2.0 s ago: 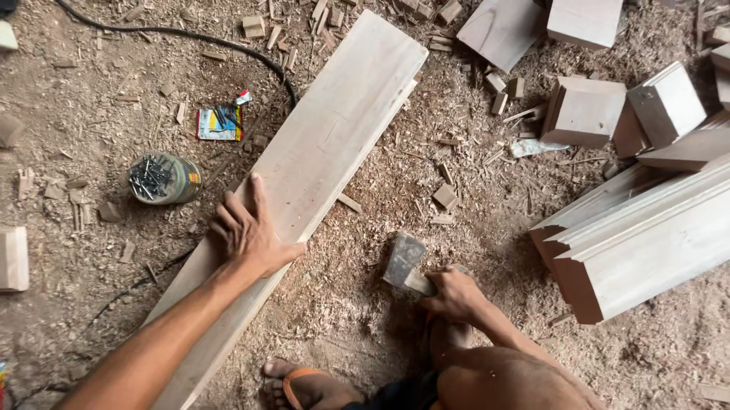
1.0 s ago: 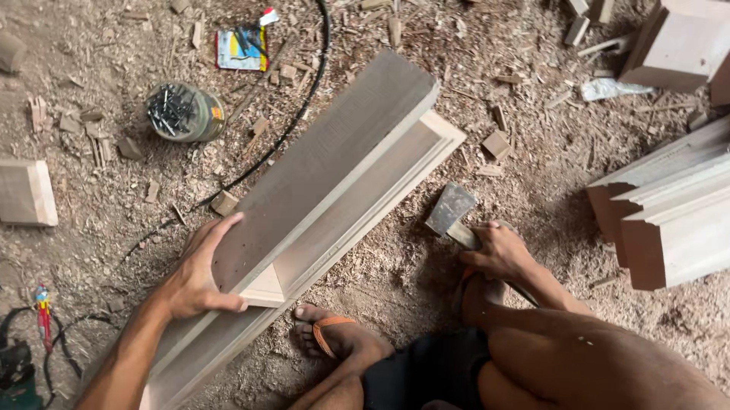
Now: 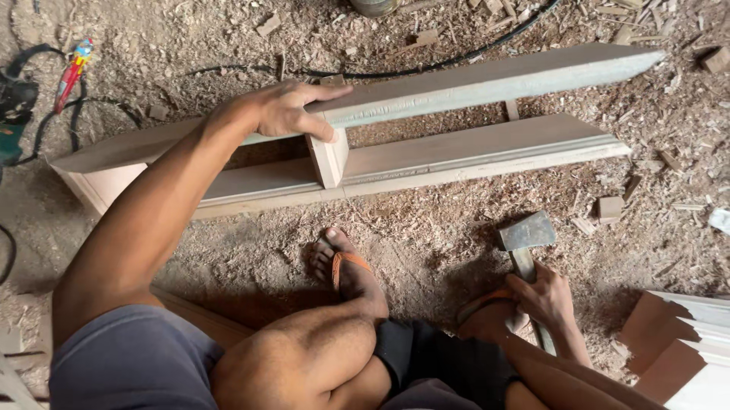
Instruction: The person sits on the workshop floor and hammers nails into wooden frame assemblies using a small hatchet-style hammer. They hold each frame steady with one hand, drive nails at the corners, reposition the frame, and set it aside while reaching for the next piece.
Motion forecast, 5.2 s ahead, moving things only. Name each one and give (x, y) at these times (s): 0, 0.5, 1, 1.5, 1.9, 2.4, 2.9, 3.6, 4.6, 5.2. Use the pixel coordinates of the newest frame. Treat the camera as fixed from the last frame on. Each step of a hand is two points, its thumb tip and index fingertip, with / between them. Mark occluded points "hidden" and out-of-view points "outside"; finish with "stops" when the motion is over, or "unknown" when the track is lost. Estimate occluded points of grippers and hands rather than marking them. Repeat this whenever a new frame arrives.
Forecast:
long wooden frame assembly: (327, 154) (326, 145) (288, 188) (295, 187) (355, 145) (426, 193) (383, 198) (365, 193) (374, 150) (454, 144)
short mitered wooden block: outside outside outside outside outside outside (667, 97) (564, 116) (558, 134) (565, 110)
left hand: (326, 142)/(346, 88) (336, 124)/(356, 87) (287, 172)/(305, 137) (287, 179)/(281, 146) (333, 163)/(336, 110) (473, 153)/(484, 88) (479, 135)/(474, 94) (491, 133)/(502, 75) (517, 136)/(564, 123) outside
right hand: (515, 290)/(508, 279) (506, 288)/(511, 283) (498, 308)/(493, 288) (501, 284)/(515, 286) outside outside (654, 149)/(678, 130) (592, 130)/(567, 120) (540, 156)/(569, 134) (549, 149)/(568, 119)

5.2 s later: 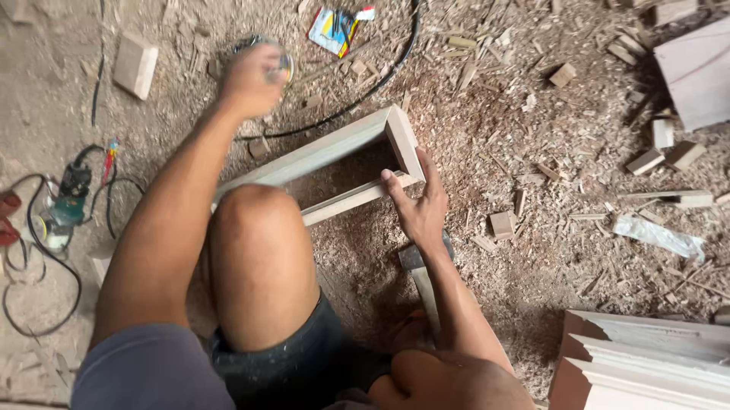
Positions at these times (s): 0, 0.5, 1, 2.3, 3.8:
long wooden frame assembly: (302, 182) (319, 168) (233, 196) (224, 197) (331, 193)
left hand: (291, 74)/(287, 50) (256, 67)/(258, 47) (260, 60)/(267, 53) (234, 30)/(233, 22) (379, 117)/(386, 114)
right hand: (385, 177)/(418, 149) (387, 172)/(420, 147) (390, 170)/(426, 142) (387, 174)/(421, 146) (379, 194)/(420, 161)

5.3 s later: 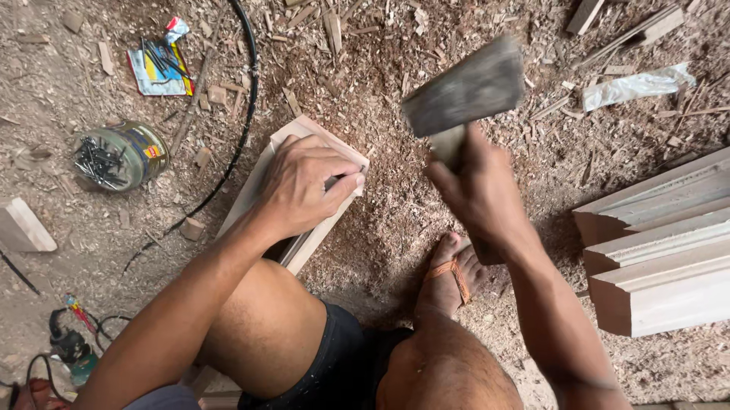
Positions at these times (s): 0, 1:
hatchet with wooden handle: (454, 131) (422, 156)
left hand: (359, 178)/(357, 170) (326, 188)/(347, 162)
right hand: (433, 169)/(443, 159) (405, 188)/(415, 178)

